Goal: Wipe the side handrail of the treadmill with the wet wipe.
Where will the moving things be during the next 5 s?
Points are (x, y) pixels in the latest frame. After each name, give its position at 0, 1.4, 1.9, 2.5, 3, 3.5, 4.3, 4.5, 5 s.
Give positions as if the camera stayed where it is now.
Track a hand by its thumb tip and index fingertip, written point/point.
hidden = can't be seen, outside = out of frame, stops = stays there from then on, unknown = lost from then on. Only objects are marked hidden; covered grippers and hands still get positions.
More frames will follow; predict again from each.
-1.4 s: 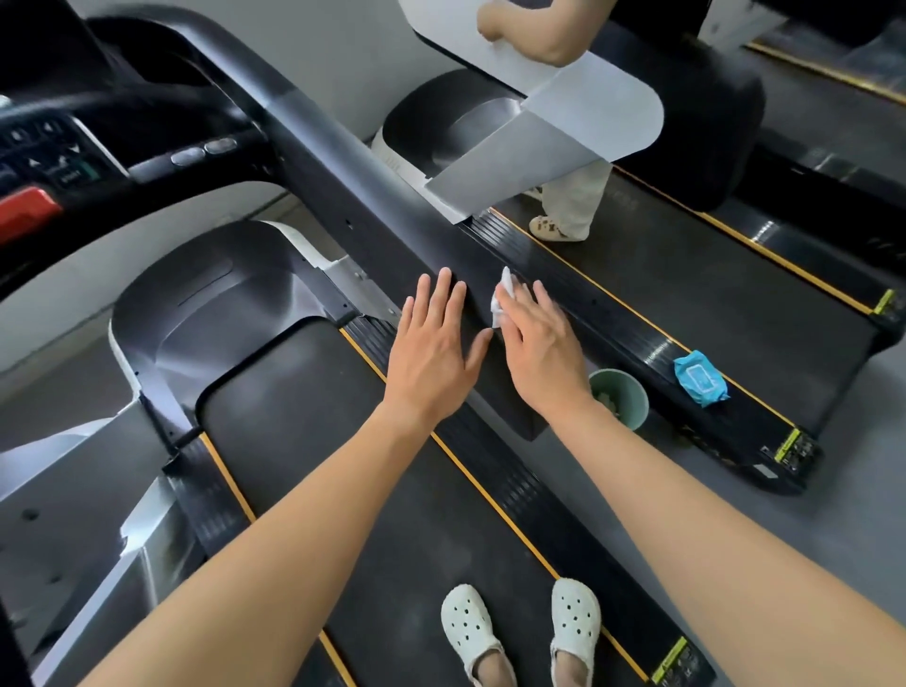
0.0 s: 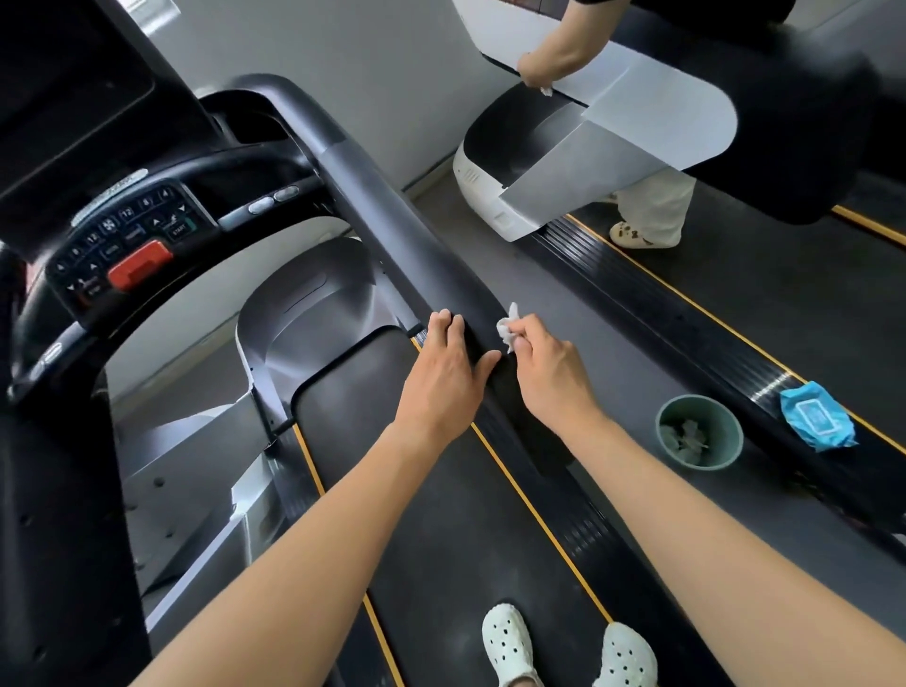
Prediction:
white wet wipe: (508, 329) (488, 297) (484, 291) (469, 271) (447, 251) (461, 259) (483, 295) (481, 291) (508, 321)
left hand: (493, 351)/(454, 317) (495, 350)/(456, 331) (502, 352)/(438, 288) (501, 350)/(432, 264) (501, 348)/(430, 264) (500, 349)/(430, 267) (500, 351)/(438, 280) (498, 349)/(442, 287) (493, 354)/(465, 315)
right hand: (521, 335)/(513, 332) (502, 298)/(494, 314) (507, 300)/(487, 297) (488, 282)/(467, 271) (468, 258)/(445, 249) (481, 267)/(458, 258) (488, 297)/(480, 297) (485, 294)/(478, 293) (512, 327)/(516, 336)

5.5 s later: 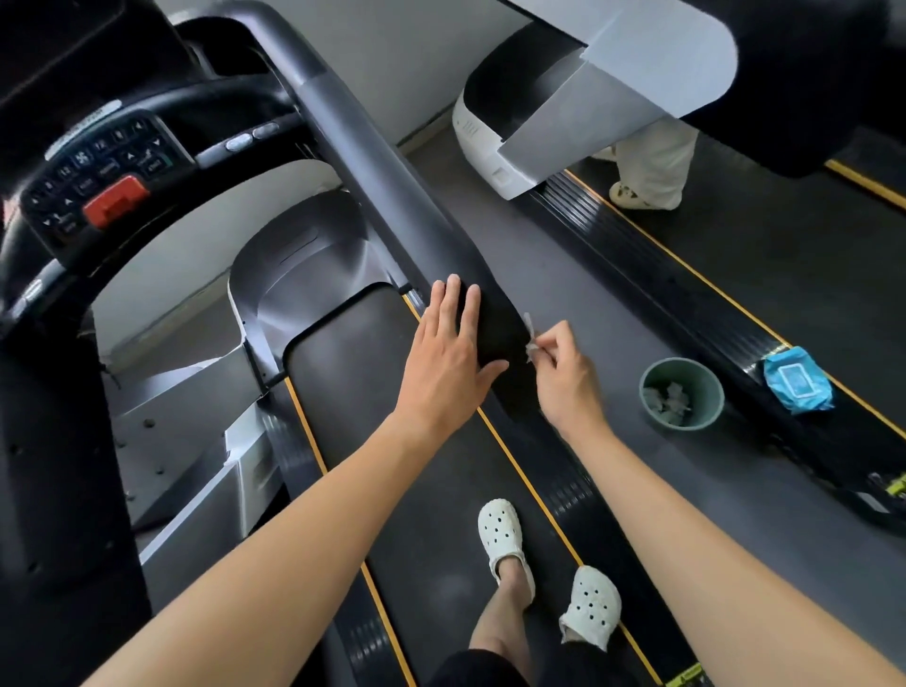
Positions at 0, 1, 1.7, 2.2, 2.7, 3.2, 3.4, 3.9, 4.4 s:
white wet wipe: (532, 341) (531, 343) (476, 307) (477, 370) (469, 348) (459, 350) (469, 375) (466, 376) (465, 359)
left hand: (504, 359)/(468, 288) (502, 359)/(466, 288) (471, 366)/(462, 287) (426, 346)/(443, 283) (422, 347)/(441, 286) (421, 356)/(419, 292) stops
right hand: (537, 349)/(539, 350) (536, 348)/(541, 351) (483, 324)/(480, 319) (484, 375)/(473, 374) (467, 364)/(469, 357) (474, 373)/(464, 358) (496, 398)/(474, 368) (484, 414)/(469, 379) (484, 421)/(471, 373)

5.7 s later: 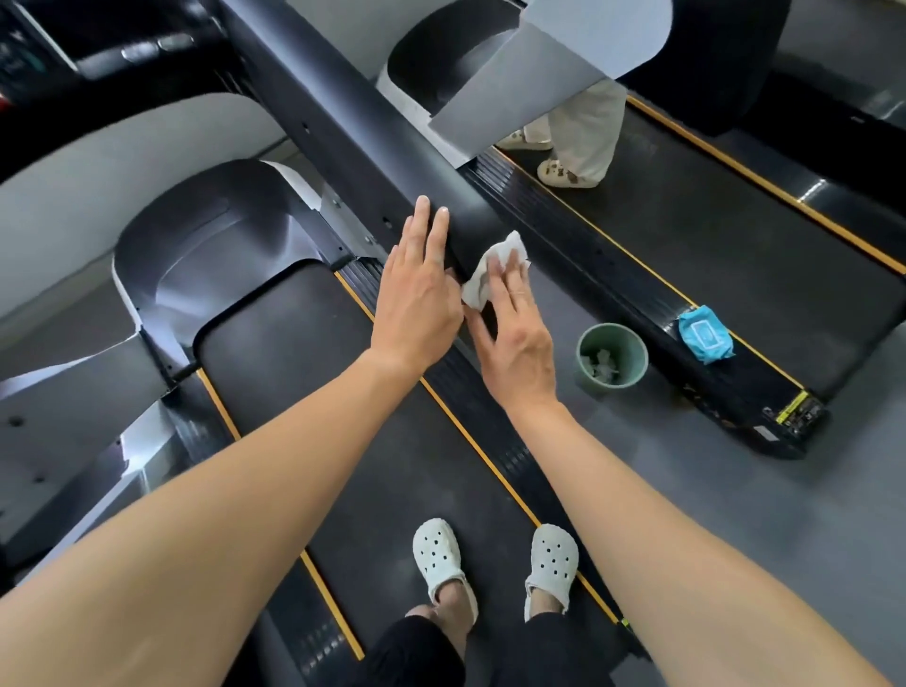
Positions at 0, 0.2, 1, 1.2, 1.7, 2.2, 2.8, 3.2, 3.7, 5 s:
white wet wipe: (495, 266) (513, 321) (526, 298) (525, 303) (517, 283) (515, 236) (512, 237) (477, 179) (493, 196) (527, 319)
left hand: (442, 273)/(435, 211) (444, 277)/(438, 215) (464, 296)/(456, 232) (465, 300)/(455, 233) (466, 302)/(457, 231) (476, 290)/(452, 235) (495, 254)/(457, 238) (497, 248)/(449, 206) (496, 245)/(452, 201) (490, 301)/(507, 241)
right hand: (473, 307)/(501, 261) (500, 341)/(508, 318) (529, 329)/(526, 302) (534, 332)/(522, 296) (533, 318)/(514, 283) (514, 248)/(506, 224) (532, 249)/(506, 233) (494, 175)/(465, 172) (511, 198)/(485, 190) (541, 328)/(522, 319)

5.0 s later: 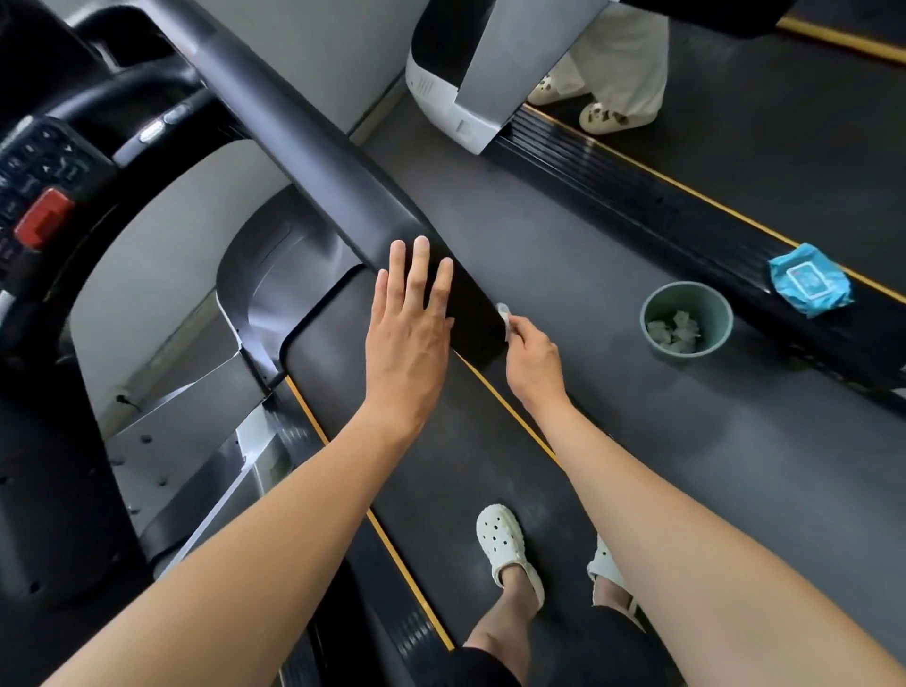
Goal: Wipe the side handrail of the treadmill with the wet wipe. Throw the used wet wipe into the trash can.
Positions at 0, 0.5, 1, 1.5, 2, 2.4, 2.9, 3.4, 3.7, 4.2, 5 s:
white wet wipe: (505, 319) (486, 324) (487, 359) (491, 340) (486, 313) (481, 313) (472, 337) (488, 296) (558, 298) (688, 290) (729, 300)
left hand: (440, 314)/(438, 253) (431, 316)/(431, 263) (423, 318)/(429, 267) (424, 317)/(428, 265) (423, 315)/(430, 265) (425, 316)/(431, 266) (424, 315)/(431, 268) (453, 274)/(454, 252) (548, 291)/(548, 280) (673, 264)/(671, 269) (686, 293)/(685, 303)
right hand: (520, 327)/(503, 319) (492, 329)/(488, 324) (487, 359)/(489, 353) (491, 340)/(495, 338) (487, 312)/(491, 306) (491, 312)/(481, 308) (478, 327)/(472, 325) (488, 292)/(490, 274) (563, 298)/(560, 290) (705, 276)/(711, 275) (738, 300)/(739, 298)

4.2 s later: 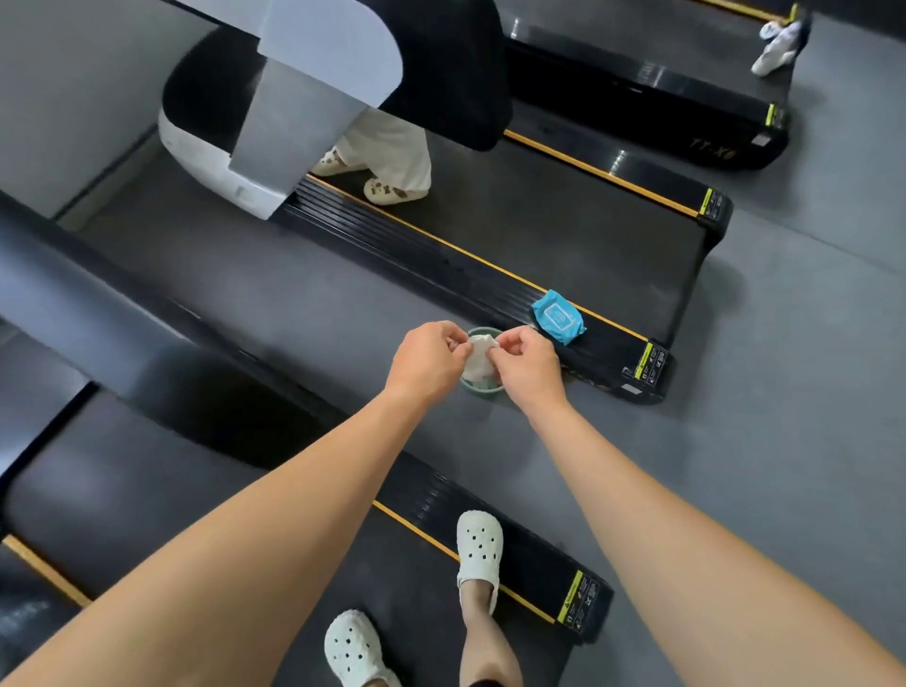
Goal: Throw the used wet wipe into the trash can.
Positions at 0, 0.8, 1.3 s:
white wet wipe: (481, 361) (512, 348) (497, 354)
left hand: (465, 342)/(464, 345) (481, 348)/(482, 356) (478, 362)/(480, 363)
right hand: (491, 348)/(495, 347) (518, 347)/(518, 345) (499, 359)/(498, 356)

